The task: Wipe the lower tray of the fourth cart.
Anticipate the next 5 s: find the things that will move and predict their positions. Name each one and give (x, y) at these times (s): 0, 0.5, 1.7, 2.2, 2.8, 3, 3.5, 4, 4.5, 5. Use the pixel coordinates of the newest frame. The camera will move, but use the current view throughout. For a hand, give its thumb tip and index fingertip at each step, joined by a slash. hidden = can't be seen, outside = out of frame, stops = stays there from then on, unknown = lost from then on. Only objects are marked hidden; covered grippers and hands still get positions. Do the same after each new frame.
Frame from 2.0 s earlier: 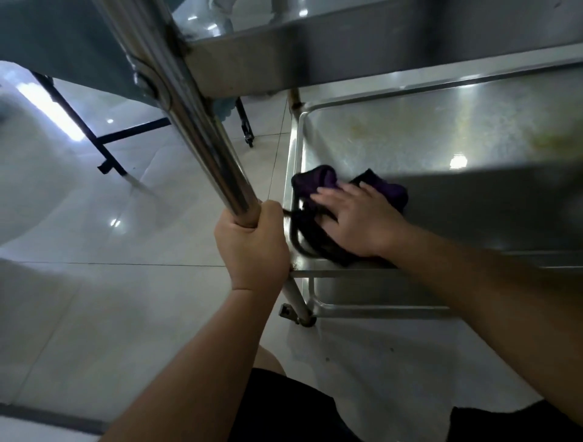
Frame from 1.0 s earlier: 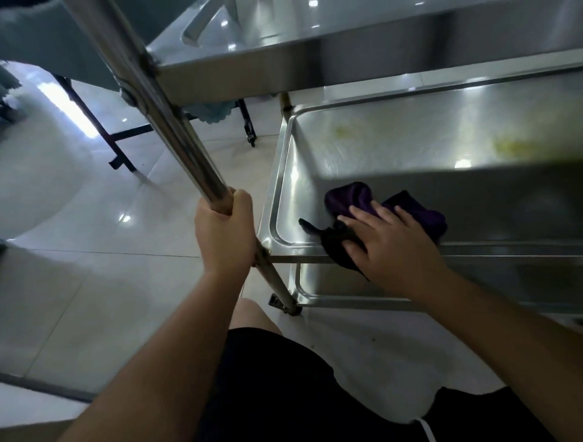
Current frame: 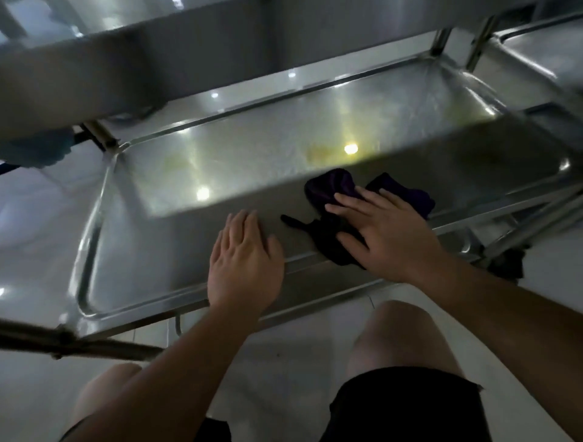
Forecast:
purple and black cleaning cloth: (360, 214) (537, 163) (418, 183) (512, 141) (489, 153) (491, 156) (356, 175) (309, 189) (441, 189) (309, 228)
left hand: (270, 235)/(252, 211) (278, 234)/(250, 210) (355, 236)/(332, 204) (355, 235)/(334, 205) (354, 236)/(334, 203) (353, 235)/(333, 201) (227, 245)/(214, 231) (206, 252)/(189, 229) stops
right hand: (341, 233)/(333, 210) (495, 166)/(500, 148) (397, 186)/(387, 167) (476, 129)/(485, 118) (459, 143)/(468, 133) (458, 146)/(480, 135) (328, 174)/(335, 154) (274, 190)/(288, 170) (407, 189)/(416, 168) (289, 245)/(281, 217)

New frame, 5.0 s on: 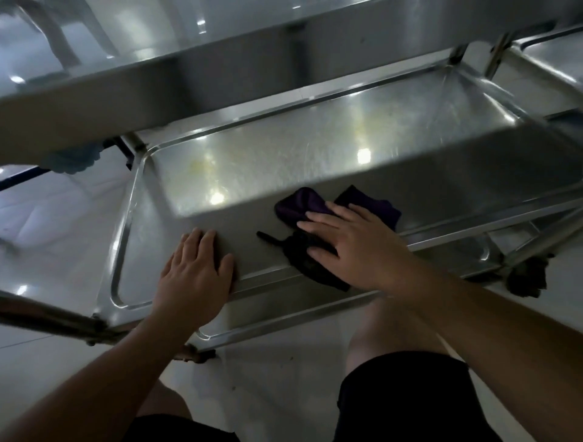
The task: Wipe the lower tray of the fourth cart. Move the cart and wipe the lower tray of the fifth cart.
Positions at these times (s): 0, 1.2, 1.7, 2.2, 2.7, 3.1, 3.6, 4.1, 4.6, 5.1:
purple and black cleaning cloth: (330, 231) (477, 195) (318, 243) (268, 335) hidden hidden hidden outside outside outside
left hand: (231, 254)/(211, 229) (341, 245)/(323, 213) (251, 259)/(249, 238) (112, 363)/(130, 336) unknown
right hand: (310, 247)/(301, 220) (440, 190)/(452, 174) (294, 287)/(296, 242) (261, 347)/(233, 330) unknown

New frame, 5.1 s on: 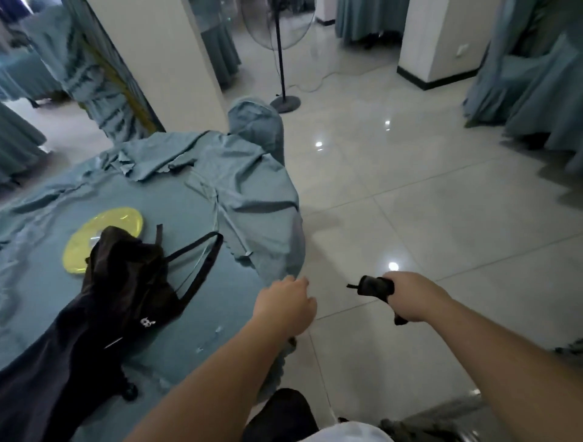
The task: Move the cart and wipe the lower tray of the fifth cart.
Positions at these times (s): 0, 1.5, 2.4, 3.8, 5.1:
purple and black cleaning cloth: (384, 292) outside outside outside outside
left hand: (311, 294)/(304, 289) outside outside outside outside
right hand: (389, 293)/(386, 298) outside outside outside outside

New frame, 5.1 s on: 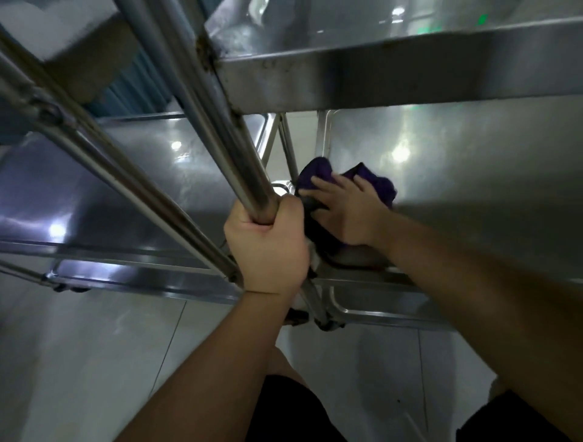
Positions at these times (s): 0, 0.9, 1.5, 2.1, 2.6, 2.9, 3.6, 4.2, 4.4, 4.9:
purple and black cleaning cloth: (342, 199) (473, 249) outside outside outside outside outside outside outside outside
left hand: (287, 199)/(281, 221) (396, 302)/(384, 291) (483, 257)/(448, 222) (463, 256)/(441, 223) outside outside outside outside outside outside
right hand: (312, 210)/(301, 189) (443, 251)/(436, 218) outside outside outside outside outside outside outside outside

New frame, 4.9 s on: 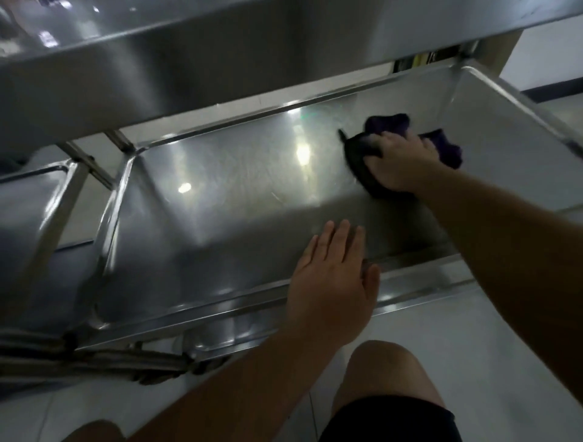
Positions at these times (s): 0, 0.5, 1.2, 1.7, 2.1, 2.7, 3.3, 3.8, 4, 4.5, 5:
purple and black cleaning cloth: (396, 153) (436, 182) (367, 199) (218, 197) (338, 174) (461, 212) (260, 252) (269, 253) (291, 253) (465, 201) (565, 170)
left hand: (371, 263)/(356, 230) (217, 253)/(198, 230) (206, 260)/(188, 233) (206, 266)/(187, 234) (202, 265)/(187, 237) (200, 264)/(189, 240) (203, 265)/(188, 235) (204, 267)/(195, 247) (205, 266)/(192, 242) (353, 245)/(327, 218) (347, 247)/(326, 223)
right hand: (367, 157)/(370, 139) (405, 183)/(406, 162) (339, 209)/(341, 184) (194, 212)/(193, 191) (310, 175)/(313, 157) (428, 210)/(433, 189) (239, 268)/(239, 233) (240, 268)/(241, 232) (264, 270)/(258, 234) (437, 212)/(428, 179) (526, 171)/(530, 146)

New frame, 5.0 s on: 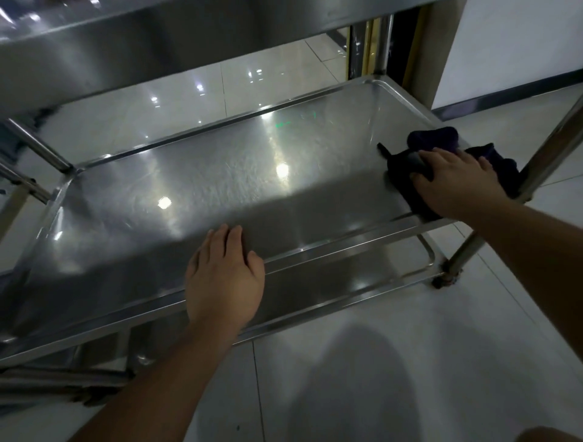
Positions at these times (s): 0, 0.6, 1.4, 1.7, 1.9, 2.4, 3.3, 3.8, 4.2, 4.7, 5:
purple and black cleaning cloth: (446, 171) (339, 246) (237, 345) (202, 342) (169, 336) (150, 349) (153, 328) (148, 342) (236, 317) (159, 345) (280, 281)
left hand: (246, 251)/(234, 230) (249, 248)/(234, 225) (176, 386)/(182, 368) (149, 393)/(150, 392) (118, 395)/(106, 415) (104, 356)/(100, 364) (103, 364)/(96, 372) (101, 363)/(96, 369) stops
right hand: (414, 173)/(421, 151) (326, 283)/(309, 244) (224, 355)/(214, 336) (188, 350)/(185, 330) (152, 339)/(159, 321) (134, 372)/(130, 360) (148, 345)/(136, 331) (127, 364)/(122, 349) (228, 336)/(221, 313) (147, 365)/(141, 345) (261, 288)/(271, 266)

